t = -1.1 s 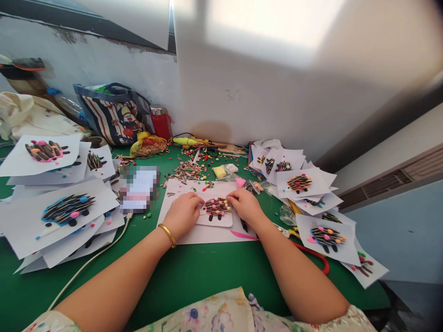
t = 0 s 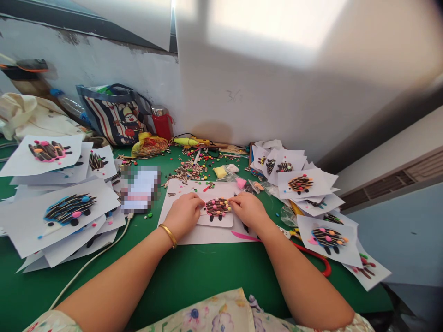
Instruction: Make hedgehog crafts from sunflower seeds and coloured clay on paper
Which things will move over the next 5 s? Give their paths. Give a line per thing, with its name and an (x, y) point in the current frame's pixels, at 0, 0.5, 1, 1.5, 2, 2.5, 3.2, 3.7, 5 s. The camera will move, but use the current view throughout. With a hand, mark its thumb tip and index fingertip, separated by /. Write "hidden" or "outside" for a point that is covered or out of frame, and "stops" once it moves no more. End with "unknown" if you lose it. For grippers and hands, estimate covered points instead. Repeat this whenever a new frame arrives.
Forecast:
small plastic bag of pink clay: (242, 184) (242, 184) (242, 184) (242, 184) (242, 184) (242, 184) (245, 175) (224, 194) (218, 201)
left hand: (199, 206)/(206, 207) (199, 206)/(205, 207) (199, 206)/(206, 207) (199, 206)/(206, 207) (199, 206)/(206, 206) (198, 204)/(206, 202) (204, 204)/(210, 202) (220, 196)/(218, 193) (223, 212)/(215, 217)
right hand: (232, 202)/(228, 203) (232, 202)/(227, 202) (232, 202)/(227, 201) (231, 203)/(225, 201) (233, 200)/(226, 197) (259, 188)/(256, 184) (247, 177)/(246, 174) (228, 199)/(222, 188) (216, 219)/(220, 221)

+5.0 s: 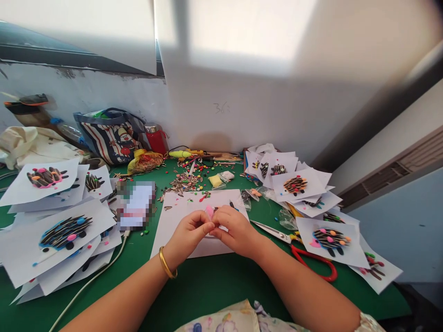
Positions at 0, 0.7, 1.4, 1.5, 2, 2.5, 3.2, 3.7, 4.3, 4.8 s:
left hand: (216, 223)/(209, 228) (210, 225)/(209, 234) (211, 226)/(208, 237) (209, 222)/(206, 232) (206, 214)/(196, 214) (204, 215)/(211, 214) (209, 218)/(215, 216) (207, 216)/(213, 213) (211, 217)/(213, 215) (214, 222)/(214, 220)
right hand: (209, 231)/(214, 232) (216, 226)/(222, 236) (223, 219)/(228, 226) (222, 217)/(226, 225) (215, 221)/(213, 210) (217, 217)/(214, 212) (217, 215)/(217, 215) (218, 216)/(218, 204) (218, 219)/(218, 215) (216, 221)/(214, 210)

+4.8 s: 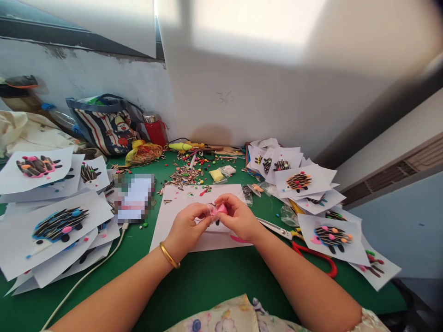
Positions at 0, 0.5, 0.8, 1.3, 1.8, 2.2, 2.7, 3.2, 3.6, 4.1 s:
small plastic bag of pink clay: (218, 210) (216, 211) (217, 213) (217, 209) (223, 199) (216, 210) (219, 215) (218, 226) (215, 223) (213, 225)
left hand: (216, 217)/(215, 215) (213, 215)/(214, 214) (211, 215)/(214, 216) (206, 208)/(209, 211) (201, 202)/(205, 198) (205, 205)/(203, 211) (211, 210)/(209, 215) (213, 215)/(209, 222) stops
right hand: (217, 216)/(216, 205) (218, 210)/(218, 204) (216, 212)/(216, 207) (220, 205)/(220, 202) (218, 208)/(230, 202) (213, 216)/(224, 210) (220, 206)/(223, 210) (216, 217)/(220, 220) stops

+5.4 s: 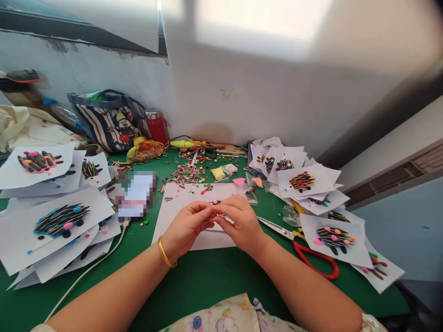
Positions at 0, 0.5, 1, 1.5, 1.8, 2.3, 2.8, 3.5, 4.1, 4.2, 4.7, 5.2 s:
small piece of pink clay: (213, 215) (215, 214) (211, 211) (216, 214) (215, 213) (210, 211) (210, 210) (213, 211) (216, 210) (219, 207) (218, 207) (215, 211)
right hand: (218, 215)/(211, 208) (218, 213)/(214, 211) (217, 216)/(210, 207) (216, 217)/(215, 217) (217, 214)/(211, 210) (216, 219)/(205, 210) (218, 217)/(209, 207) (218, 215)/(206, 209) (220, 211)/(219, 210) (226, 204)/(223, 203) (226, 202)/(224, 203) (219, 209)/(217, 211)

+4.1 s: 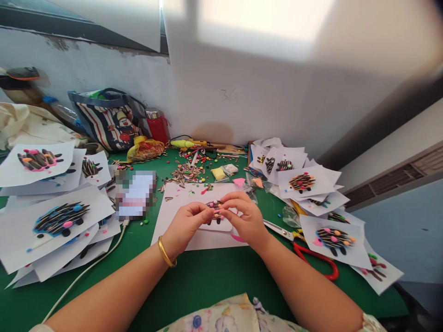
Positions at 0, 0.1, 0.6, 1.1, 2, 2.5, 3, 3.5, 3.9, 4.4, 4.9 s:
right hand: (221, 210)/(220, 210) (227, 204)/(224, 203) (227, 202)/(225, 203) (219, 209)/(217, 211) (215, 214)/(213, 212) (227, 202)/(225, 203) (216, 214)/(213, 211) (226, 201)/(224, 201) (215, 214)/(210, 208) (225, 204)/(219, 203) (213, 217)/(210, 214)

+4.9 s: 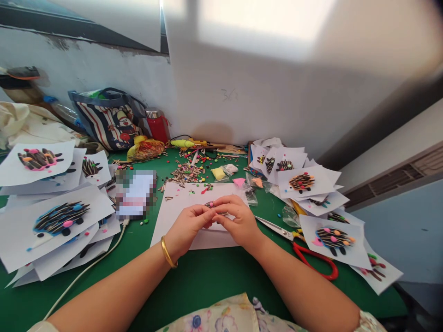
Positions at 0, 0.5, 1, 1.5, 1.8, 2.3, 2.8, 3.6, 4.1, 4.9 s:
right hand: (213, 217)/(210, 213) (218, 211)/(210, 207) (218, 210)/(215, 211) (214, 214)/(209, 210) (219, 210)/(216, 211) (215, 215)/(209, 209) (225, 204)/(221, 204) (222, 206)/(220, 208) (219, 210)/(210, 207) (219, 209)/(211, 206)

